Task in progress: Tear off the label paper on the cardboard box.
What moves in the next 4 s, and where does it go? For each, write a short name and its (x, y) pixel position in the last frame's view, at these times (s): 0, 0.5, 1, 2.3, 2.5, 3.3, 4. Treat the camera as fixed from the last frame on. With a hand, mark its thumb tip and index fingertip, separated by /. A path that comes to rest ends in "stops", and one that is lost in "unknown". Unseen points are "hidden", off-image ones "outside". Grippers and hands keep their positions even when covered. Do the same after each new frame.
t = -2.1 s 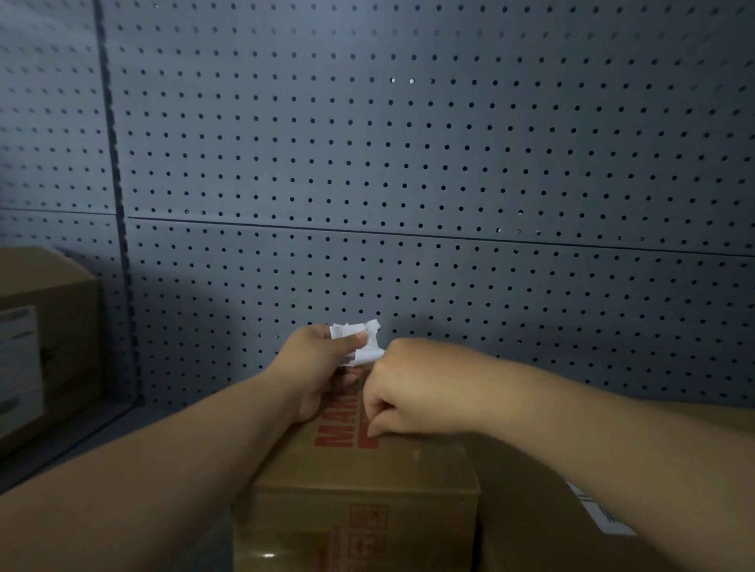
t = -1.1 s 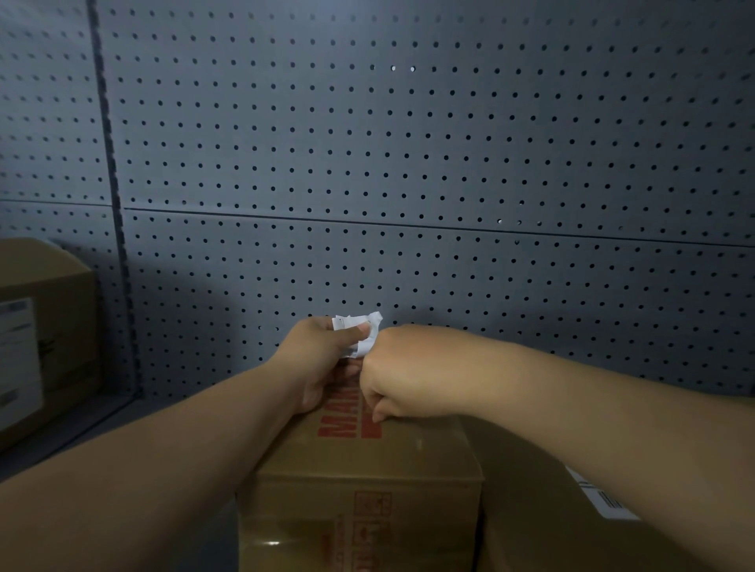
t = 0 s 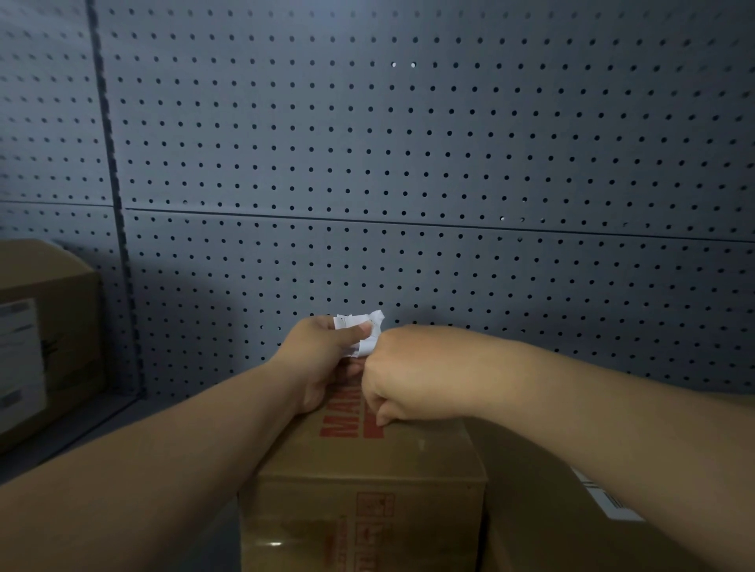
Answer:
crumpled wad of white label paper: (360, 331) (361, 331) (362, 331) (368, 281) (380, 288) (496, 307) (499, 347)
left hand: (370, 328)/(375, 336) (368, 325)/(370, 335) (368, 323)/(372, 330) (373, 274)/(378, 282) (384, 279)/(389, 289) (500, 294)/(497, 301) (501, 334)/(496, 349)
right hand: (360, 410)/(375, 409) (368, 411)/(381, 413) (376, 397)/(351, 405) (423, 302)/(404, 291) (407, 368)/(403, 389) (584, 356)/(585, 375) (563, 412)/(542, 396)

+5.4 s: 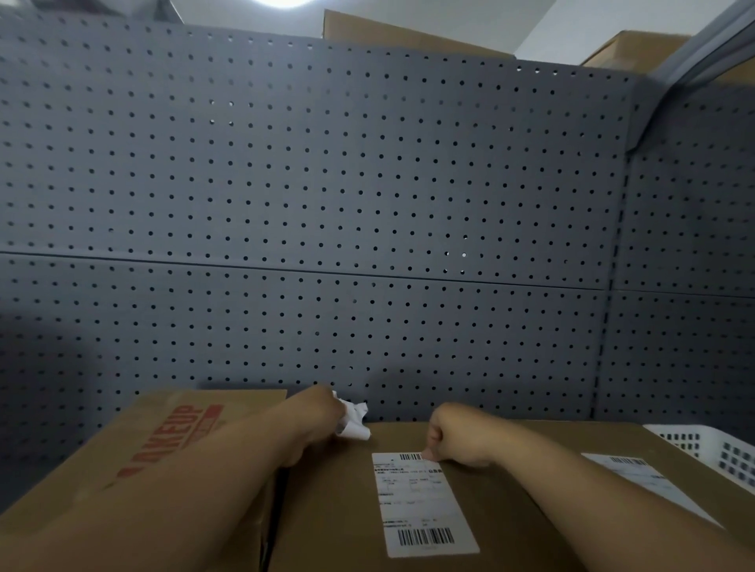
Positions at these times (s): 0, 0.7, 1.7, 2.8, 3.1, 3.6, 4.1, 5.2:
left hand: (340, 399)/(331, 403) (335, 413)/(322, 400) (339, 403)/(331, 409) (338, 409)/(335, 418) (337, 407)/(336, 422) (339, 408)/(337, 414) (338, 411)/(339, 413) (338, 410)/(331, 411)
right hand: (419, 453)/(432, 456) (431, 440)/(426, 449) (375, 440)/(371, 454) (377, 445)/(372, 459) (377, 442)/(380, 450) (398, 444)/(375, 431) (373, 466)/(370, 469) (379, 474)/(365, 486)

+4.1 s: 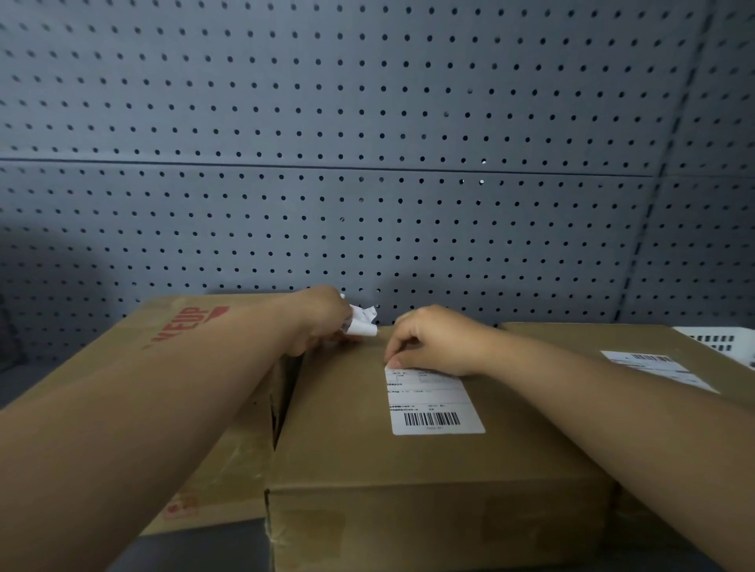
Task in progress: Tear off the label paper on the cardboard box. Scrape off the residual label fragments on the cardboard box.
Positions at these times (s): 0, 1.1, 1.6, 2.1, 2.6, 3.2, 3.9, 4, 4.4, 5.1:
crumpled wad of white label paper: (361, 321) (361, 321) (362, 329) (365, 336) (371, 329) (374, 330) (412, 288) (412, 289) (404, 286) (385, 287)
large torn piece of white barcode label: (420, 410) (421, 412) (428, 403) (457, 415) (449, 407) (482, 340) (429, 286) (421, 286) (416, 286) hidden
left hand: (347, 312)/(349, 314) (348, 311)/(342, 314) (351, 316)/(346, 322) (367, 323)/(362, 330) (376, 318)/(356, 320) (365, 310)/(370, 331) (410, 273)/(433, 285) (412, 245)/(439, 282) (409, 277)/(426, 279) (384, 276)/(393, 278)
right hand: (383, 361)/(381, 364) (388, 366)/(375, 377) (423, 386)/(414, 388) (484, 401)/(478, 402) (453, 393)/(451, 390) (487, 330)/(485, 331) (428, 275)/(433, 278) (425, 277)/(432, 278) (426, 276)/(422, 272) (446, 341)/(457, 345)

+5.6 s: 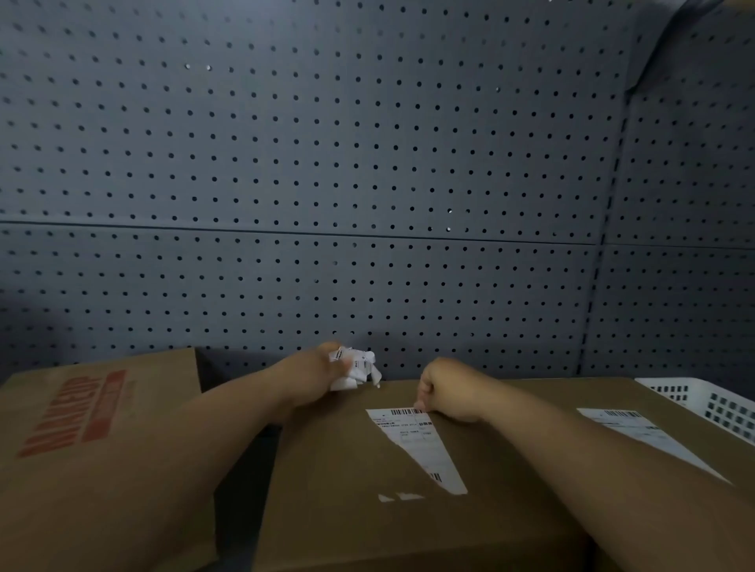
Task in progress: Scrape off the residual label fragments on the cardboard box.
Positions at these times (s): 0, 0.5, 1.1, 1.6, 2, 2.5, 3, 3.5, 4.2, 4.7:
crumpled wad of white label paper: (355, 368) (356, 375) (356, 371) (357, 372) (356, 373) (357, 374) (371, 357) (358, 354) (354, 361) (356, 365)
small torn strip of white label: (426, 420) (426, 420) (426, 420) (420, 428) (422, 412) (443, 325) (390, 349) (381, 336) (379, 346) (381, 350)
left hand: (355, 355)/(358, 359) (350, 359)/(350, 353) (344, 357)/(344, 355) (342, 360)/(341, 362) (348, 368)/(339, 368) (341, 361)/(341, 362) (363, 346)/(380, 350) (375, 350)/(379, 342) (359, 358)/(361, 359) (361, 360)/(362, 364)
right hand: (415, 400)/(423, 403) (404, 418)/(409, 419) (412, 409)/(413, 410) (436, 405)/(436, 419) (416, 396)/(425, 405) (439, 313)/(449, 315) (387, 347)/(389, 346) (379, 337)/(369, 338) (359, 418)/(363, 415) (386, 444)/(383, 430)

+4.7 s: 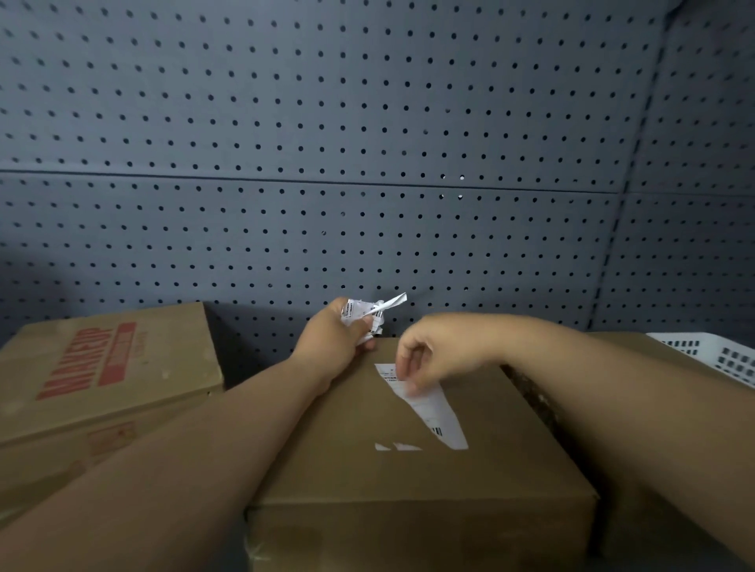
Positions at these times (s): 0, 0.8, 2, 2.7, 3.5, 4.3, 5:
right hand: (398, 391)/(395, 379) (443, 429)/(451, 430) (440, 429)/(427, 429) (447, 433)/(432, 424) (436, 421)/(436, 431) (441, 430)/(432, 433) (431, 433)/(430, 432)

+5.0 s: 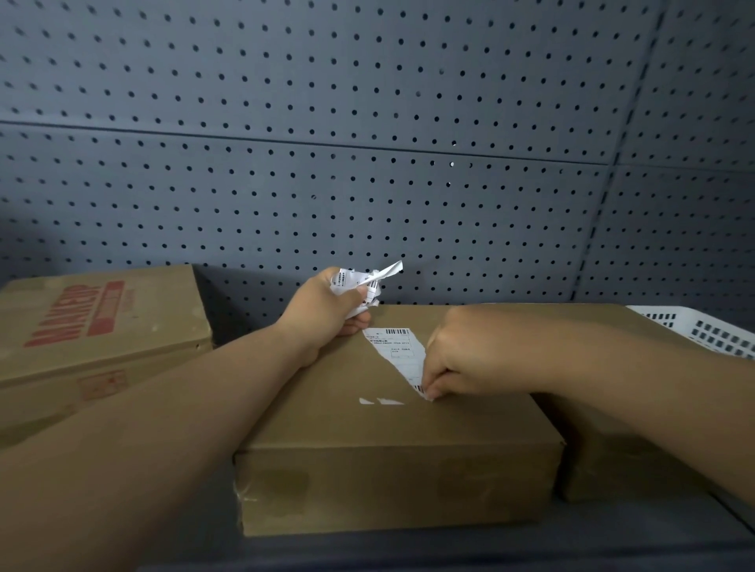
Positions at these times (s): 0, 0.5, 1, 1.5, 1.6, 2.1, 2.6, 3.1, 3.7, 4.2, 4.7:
right hand: (413, 387)/(412, 388) (429, 362)/(439, 381) (424, 383)/(417, 382) (431, 370)/(430, 379) (437, 369)/(433, 380) (431, 372)/(422, 369) (426, 370)/(425, 371) (422, 359)/(424, 369) (410, 369)/(420, 373) (413, 344)/(416, 347) (399, 317)/(404, 329)

